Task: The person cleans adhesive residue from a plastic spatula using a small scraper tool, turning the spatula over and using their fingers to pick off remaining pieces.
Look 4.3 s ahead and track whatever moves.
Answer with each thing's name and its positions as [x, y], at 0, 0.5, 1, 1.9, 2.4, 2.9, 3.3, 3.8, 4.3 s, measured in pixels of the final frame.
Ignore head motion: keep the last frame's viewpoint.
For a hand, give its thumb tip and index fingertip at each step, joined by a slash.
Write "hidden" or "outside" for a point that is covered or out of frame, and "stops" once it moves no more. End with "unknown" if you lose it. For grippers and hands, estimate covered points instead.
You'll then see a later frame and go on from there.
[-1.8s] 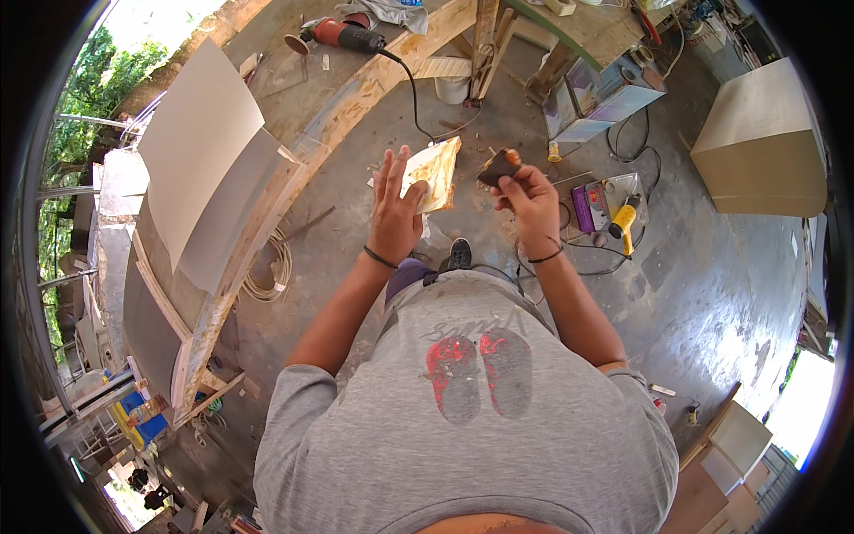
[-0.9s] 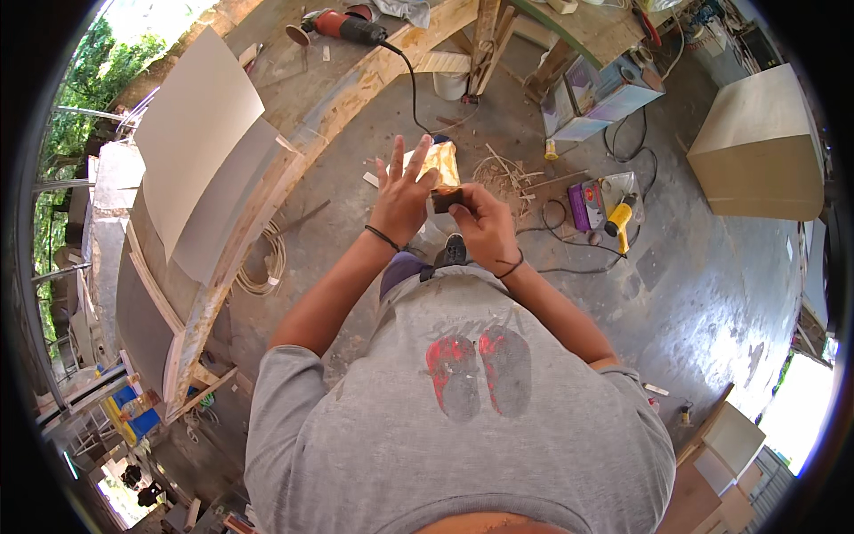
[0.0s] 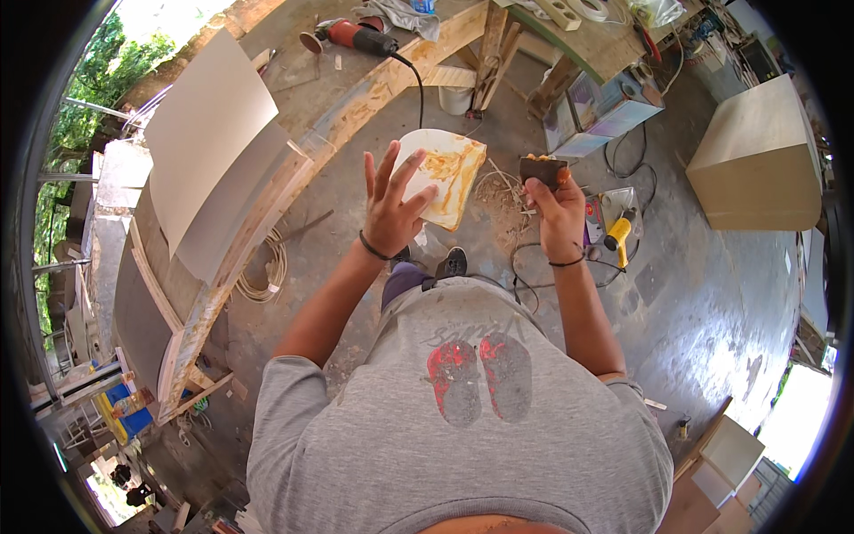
white plastic spatula with glue residue: [443, 175] [431, 161] [451, 167] [459, 188] [460, 189] [428, 178] [437, 183] stops
small dark scraper: [542, 172] [510, 207] [485, 194] [496, 200] [447, 254] [495, 178] [484, 181] [489, 180] [483, 174]
left hand: [420, 196]/[433, 191] [408, 175]/[406, 167] [424, 180]/[427, 178] [395, 216]/[435, 227] [424, 200]/[446, 201] [411, 197]/[416, 183] [421, 198]/[426, 185] [421, 194]/[428, 182] [421, 191]/[428, 181]
right hand: [530, 182]/[531, 169] [510, 220]/[519, 202] [479, 203]/[481, 193] [493, 207]/[500, 199] [468, 256]/[463, 248] [491, 196]/[492, 185] [491, 190]/[489, 181] [503, 180]/[500, 173] [492, 176]/[492, 168]

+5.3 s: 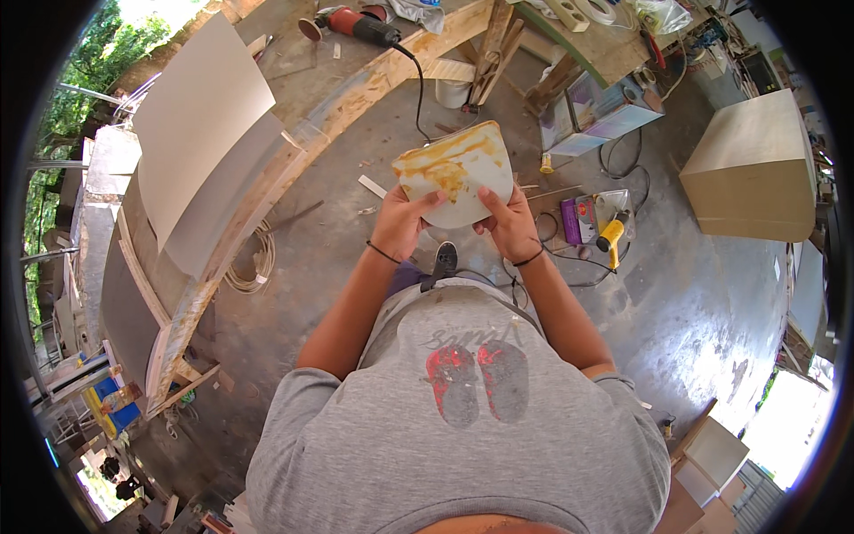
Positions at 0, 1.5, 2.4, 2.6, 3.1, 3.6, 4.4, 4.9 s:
white plastic spatula with glue residue: [455, 174] [459, 180] [475, 181] [479, 173] [482, 178] [499, 177] [480, 183] [487, 170]
left hand: [440, 189]/[442, 176] [408, 143]/[428, 146] [429, 160]/[428, 171] [424, 153]/[431, 159] [427, 153]/[435, 156] [451, 173]/[445, 171] [451, 160]/[451, 158] [454, 157]/[455, 148]
right hand: [485, 186]/[477, 177] [466, 206]/[463, 193] [493, 198]/[490, 171] [492, 194]/[494, 170] [491, 200]/[494, 175] [514, 197]/[510, 172] [482, 205]/[485, 185] [480, 197]/[488, 173]

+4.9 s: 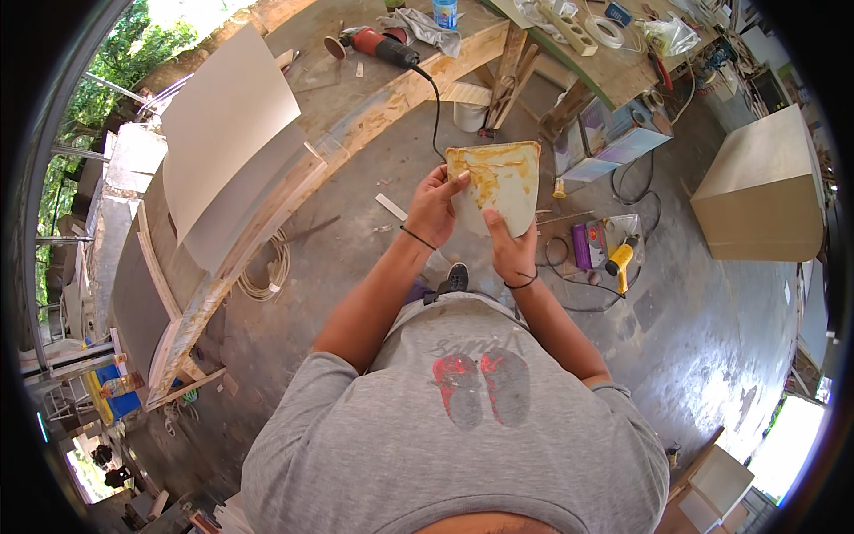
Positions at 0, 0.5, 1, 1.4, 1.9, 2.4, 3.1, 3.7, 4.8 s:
white plastic spatula with glue residue: [495, 186] [481, 196] [489, 187] [474, 202] [484, 187] [485, 170] [454, 191] [428, 203] [426, 200]
left hand: [464, 173]/[466, 165] [450, 165]/[467, 169] [411, 160]/[453, 157] [438, 161]/[456, 166] [442, 146]/[459, 155] [420, 133]/[451, 152] [427, 176]/[433, 183] [412, 183]/[411, 193] [403, 189]/[410, 191]
right hand: [487, 211]/[496, 189] [473, 227]/[488, 189] [485, 214]/[494, 189] [470, 230]/[473, 201] [466, 215]/[476, 190] [488, 201]/[498, 173] [459, 199]/[467, 180] [422, 213]/[431, 196] [420, 220]/[445, 182]

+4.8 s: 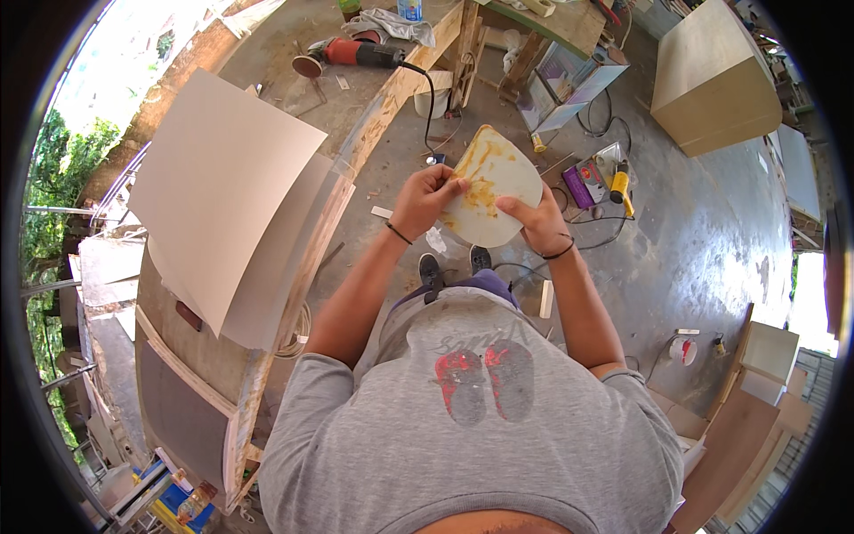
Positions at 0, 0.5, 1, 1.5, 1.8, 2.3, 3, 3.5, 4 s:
white plastic spatula with glue residue: [490, 187] [491, 200] [482, 204] [474, 197] [498, 207] [490, 200] [498, 212] [495, 204] [490, 202]
left hand: [464, 182]/[465, 184] [465, 190]/[469, 173] [462, 165]/[465, 183] [455, 152]/[466, 167] [477, 184]/[480, 182] [458, 158]/[476, 162] [482, 173]/[483, 181] [472, 149]/[483, 168] [477, 148]/[483, 165]
right hand: [498, 206]/[499, 165] [505, 214]/[508, 162] [489, 223]/[497, 171] [484, 226]/[496, 159] [512, 225]/[520, 162] [500, 227]/[512, 161] [511, 224]/[528, 166] [500, 222]/[522, 163] [495, 232]/[511, 179]

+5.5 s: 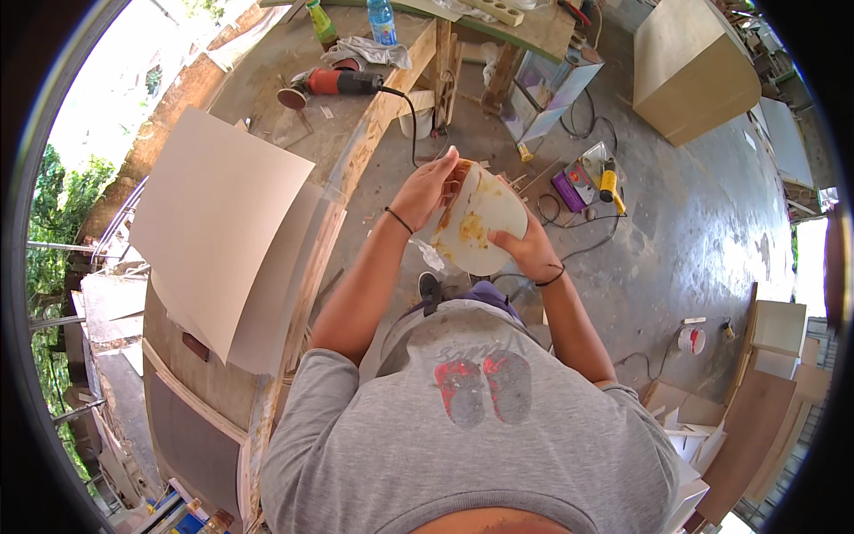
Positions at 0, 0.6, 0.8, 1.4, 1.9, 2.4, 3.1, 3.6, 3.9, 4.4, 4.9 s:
white plastic spatula with glue residue: [480, 219] [468, 219] [469, 217] [467, 218] [470, 210] [474, 212] [462, 211] [471, 203] [477, 196] [472, 174] [475, 178]
left hand: [465, 156]/[470, 173] [443, 155]/[447, 163] [440, 160]/[449, 164] [434, 158]/[440, 163] [453, 174]/[455, 178] [435, 173]/[450, 182] [430, 168]/[445, 180] [434, 176]/[445, 185] [418, 175]/[441, 185] [417, 166]/[442, 172] [424, 180]/[435, 181]
right hand: [490, 237]/[493, 188] [480, 234]/[477, 182] [479, 234]/[484, 183] [476, 232]/[483, 180] [480, 225]/[489, 172] [484, 225]/[493, 174] [471, 224]/[486, 173] [482, 221]/[499, 171] [497, 208]/[509, 163] [476, 213]/[481, 178] [478, 213]/[474, 192]

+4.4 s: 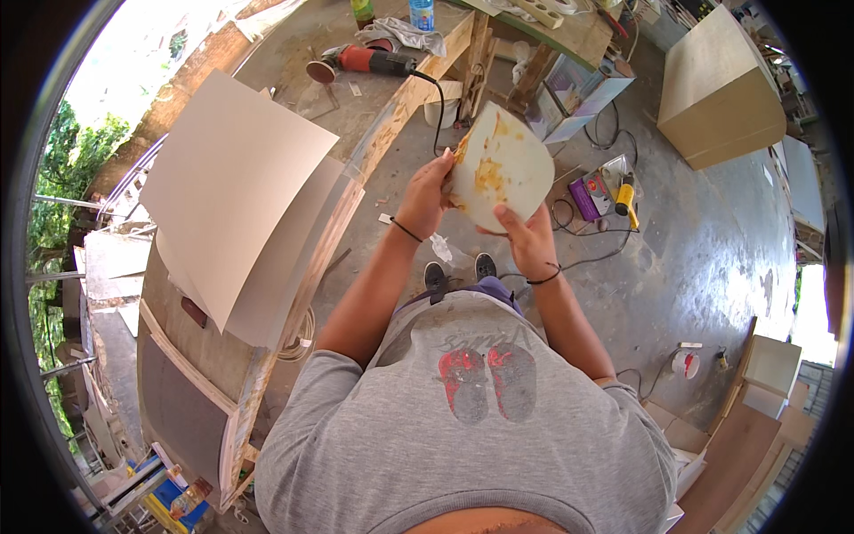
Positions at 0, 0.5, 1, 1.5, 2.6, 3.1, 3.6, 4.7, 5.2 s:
white plastic spatula with glue residue: [500, 168] [504, 172] [495, 180] [487, 197] [497, 195] [510, 184] [515, 184] [511, 199] [512, 197]
left hand: [446, 153]/[470, 162] [452, 168]/[462, 171] [433, 153]/[457, 155] [434, 153]/[457, 160] [440, 163]/[464, 158] [446, 162]/[471, 158] [441, 150]/[463, 152] [465, 168]/[469, 182] [463, 181]/[476, 185]
right hand: [501, 207]/[509, 174] [503, 207]/[500, 186] [497, 203]/[500, 185] [474, 226]/[477, 205] [471, 223]/[475, 201] [491, 208]/[499, 187] [492, 210]/[498, 189] [508, 231]/[509, 205] [520, 221]/[515, 200]

